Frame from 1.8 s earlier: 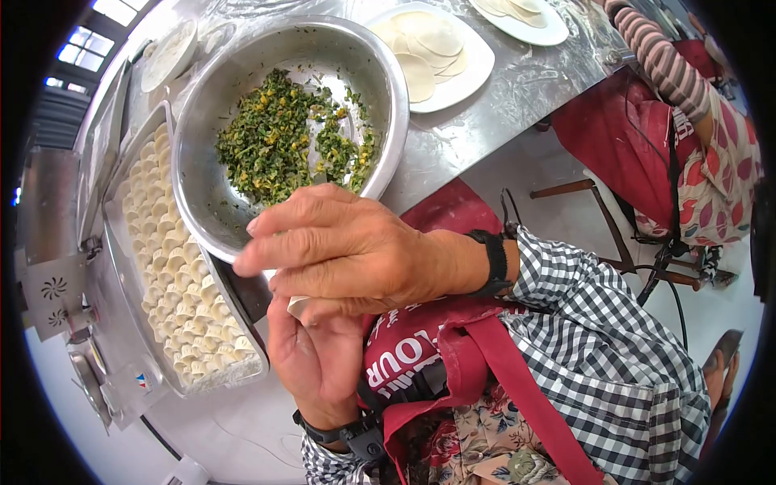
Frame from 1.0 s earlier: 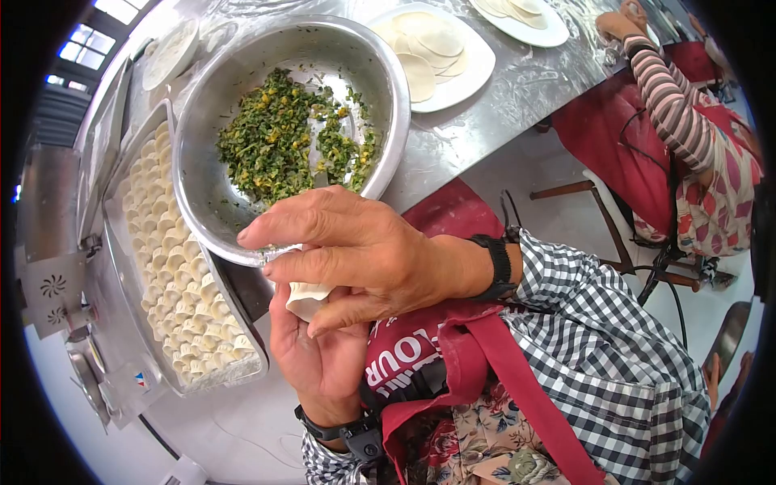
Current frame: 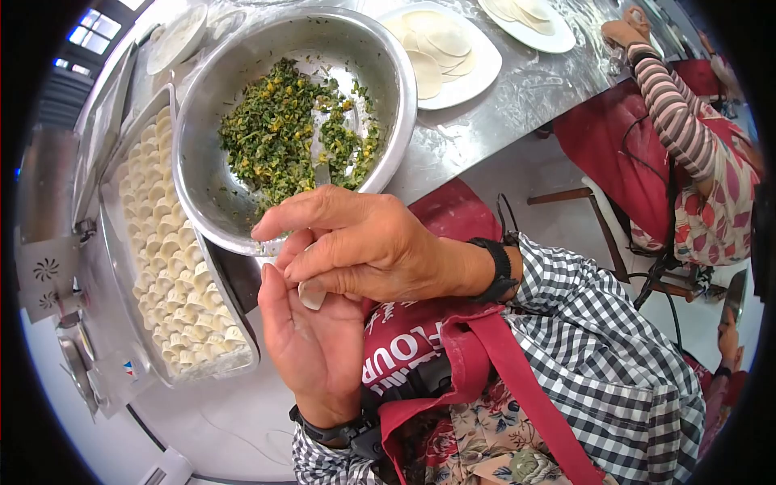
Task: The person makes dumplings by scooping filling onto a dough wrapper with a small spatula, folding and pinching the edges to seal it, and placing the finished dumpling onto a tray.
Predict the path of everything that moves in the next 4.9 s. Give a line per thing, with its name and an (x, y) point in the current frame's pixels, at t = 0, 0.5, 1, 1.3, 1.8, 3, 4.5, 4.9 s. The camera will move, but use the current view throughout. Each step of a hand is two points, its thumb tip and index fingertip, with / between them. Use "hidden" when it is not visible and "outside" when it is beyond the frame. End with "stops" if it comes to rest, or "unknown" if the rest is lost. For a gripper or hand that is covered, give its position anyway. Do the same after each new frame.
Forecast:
pleated dumpling: (312, 293) (324, 297) (340, 308) hidden hidden (327, 278) (330, 290) (329, 290)
left hand: (257, 268)/(293, 222) (255, 280)/(306, 230) (274, 275)/(324, 230) (285, 269)/(335, 234) (281, 269)/(333, 233) (265, 275)/(299, 232) (263, 276)/(290, 239) (255, 283)/(313, 236)
right hand: (315, 295)/(296, 280) (329, 308)/(313, 295) (349, 307)/(347, 300) (348, 309)/(351, 303) (354, 313)/(351, 307) (316, 295)/(319, 276) (339, 325)/(307, 263) (332, 296)/(319, 275)

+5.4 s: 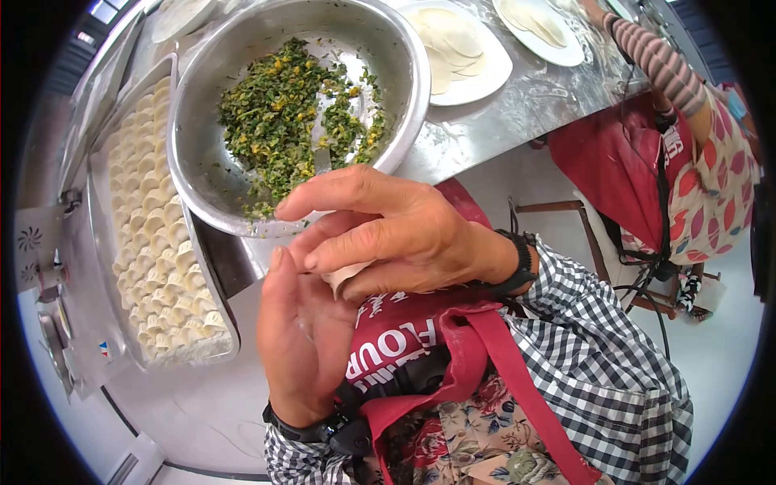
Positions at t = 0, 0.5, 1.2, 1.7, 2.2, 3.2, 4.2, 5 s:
pleated dumpling: (346, 276) (327, 286) (99, 256) (117, 245) (118, 248) (116, 245) hidden hidden
left hand: (269, 251)/(336, 210) (272, 264)/(324, 227) (97, 259)/(95, 247) (112, 249)/(112, 235) (112, 251)/(111, 238) (106, 247)/(103, 248) (125, 232)/(127, 223) (225, 266)/(240, 255)
right hand: (344, 286)/(341, 269) (331, 307)/(301, 273) (407, 194)/(398, 173) (408, 161)/(394, 138) (418, 141)/(400, 120) (412, 140)/(406, 121) (464, 51)/(468, 33) (477, 27)/(473, 28)

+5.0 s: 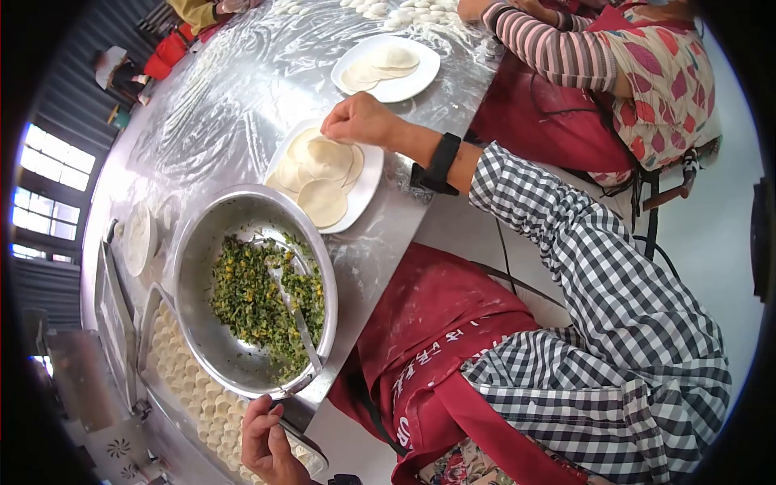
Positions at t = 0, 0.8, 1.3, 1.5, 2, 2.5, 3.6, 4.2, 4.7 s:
round dough wrapper / dumpling: (327, 152) (312, 395) (343, 414) (336, 410) (308, 407) (311, 408) (320, 413) (323, 402) (323, 403)
small metal spatula: (304, 335) (304, 335) (313, 358) (294, 341) (285, 337) (277, 333) (272, 319) (284, 351) (314, 403)
left hand: (272, 425)/(277, 415) (279, 407)/(286, 373) (331, 415)/(325, 398) (325, 414)/(318, 397) (296, 413)/(289, 392) (298, 413)/(292, 393) (289, 425)/(295, 402) (292, 410)/(296, 383) (291, 409)/(297, 382)
right hand: (327, 136)/(327, 137) (304, 361)/(301, 362) (307, 369)/(309, 362) (283, 353)/(285, 346) (259, 334)/(254, 336) (277, 339)/(272, 339) (263, 333)/(265, 331) (283, 348)/(277, 344) (364, 397)/(351, 397)

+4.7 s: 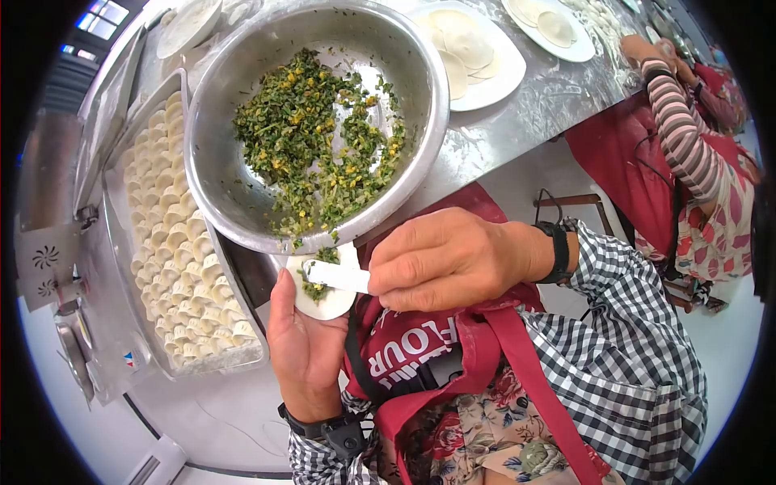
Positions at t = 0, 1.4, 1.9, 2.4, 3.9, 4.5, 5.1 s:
round dough wrapper / dumpling: (323, 284) (308, 281) (311, 283) (314, 301) (365, 307) (358, 288) (346, 301)
small metal spatula: (338, 278) (310, 244) (333, 250) (357, 167) (358, 147) stops
left hand: (278, 274)/(303, 242) (265, 274)/(287, 245) (271, 272)/(293, 244) (267, 300)/(288, 269) (393, 319)/(378, 259) (378, 300)/(346, 246) (391, 303)/(364, 253)
right hand: (408, 297)/(401, 290) (366, 261)/(357, 253) (402, 263)/(393, 255) (385, 178)/(382, 171) (378, 300)/(376, 284) (375, 276)/(368, 263) (366, 289)/(381, 278)

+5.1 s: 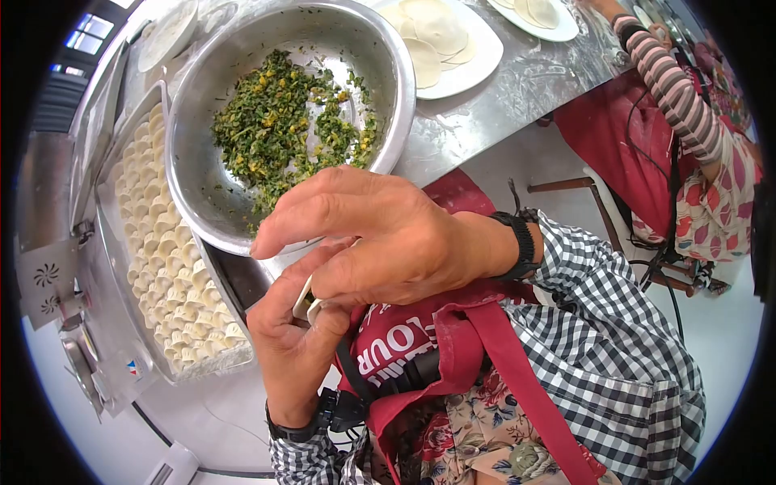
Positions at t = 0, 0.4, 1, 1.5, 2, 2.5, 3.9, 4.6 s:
round dough wrapper / dumpling: (309, 302) (305, 299) (306, 284) (268, 279) (261, 275) (262, 282) (277, 292) (277, 278)
left hand: (353, 302)/(331, 252) (362, 296)/(329, 246) (343, 301)/(305, 243) (289, 297)/(262, 247) (276, 294)/(242, 249) (293, 284)/(252, 241) (310, 297)/(267, 240) (303, 287)/(265, 229)
right hand: (326, 289)/(340, 278) (332, 317)/(319, 306) (337, 289)/(346, 274) (310, 252)/(304, 241) (302, 268)/(284, 231) (288, 274)/(289, 255) (300, 282)/(291, 265) (296, 283)/(296, 263)

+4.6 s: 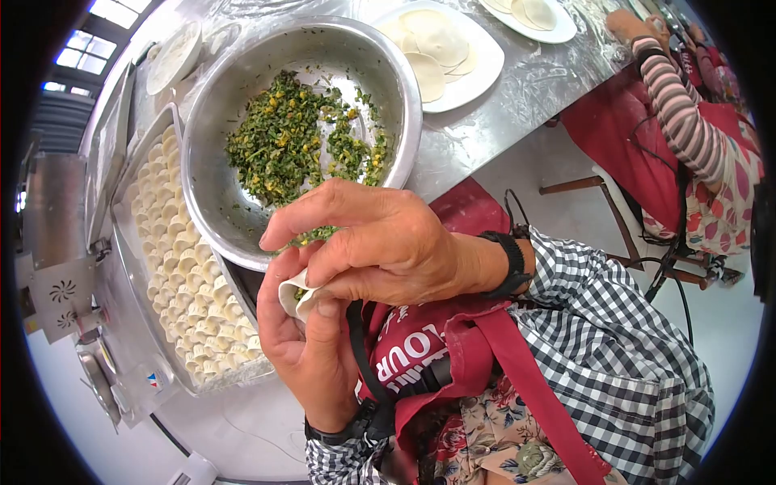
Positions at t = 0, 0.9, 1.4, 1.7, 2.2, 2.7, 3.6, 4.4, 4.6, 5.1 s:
round dough wrapper / dumpling: (299, 295) (309, 291) (332, 288) (318, 294) (309, 273) (307, 258) (313, 271) (324, 279) (318, 283) (340, 279)
left hand: (324, 302)/(285, 248) (320, 301)/(298, 246) (346, 297)/(317, 252) (341, 293)/(306, 245) (330, 282)/(297, 223) (318, 279)/(295, 221) (339, 275)/(298, 225) (343, 278)/(313, 232) (341, 282)/(311, 231) (353, 276)/(312, 234)
right hand: (318, 299)/(317, 281) (321, 293)/(317, 278) (334, 296)/(331, 286) (331, 291)/(334, 284) (327, 284)/(315, 276) (325, 274)/(318, 254) (331, 275)/(320, 257) (336, 284)/(332, 272) (332, 283)/(328, 270) (343, 291)/(336, 271)

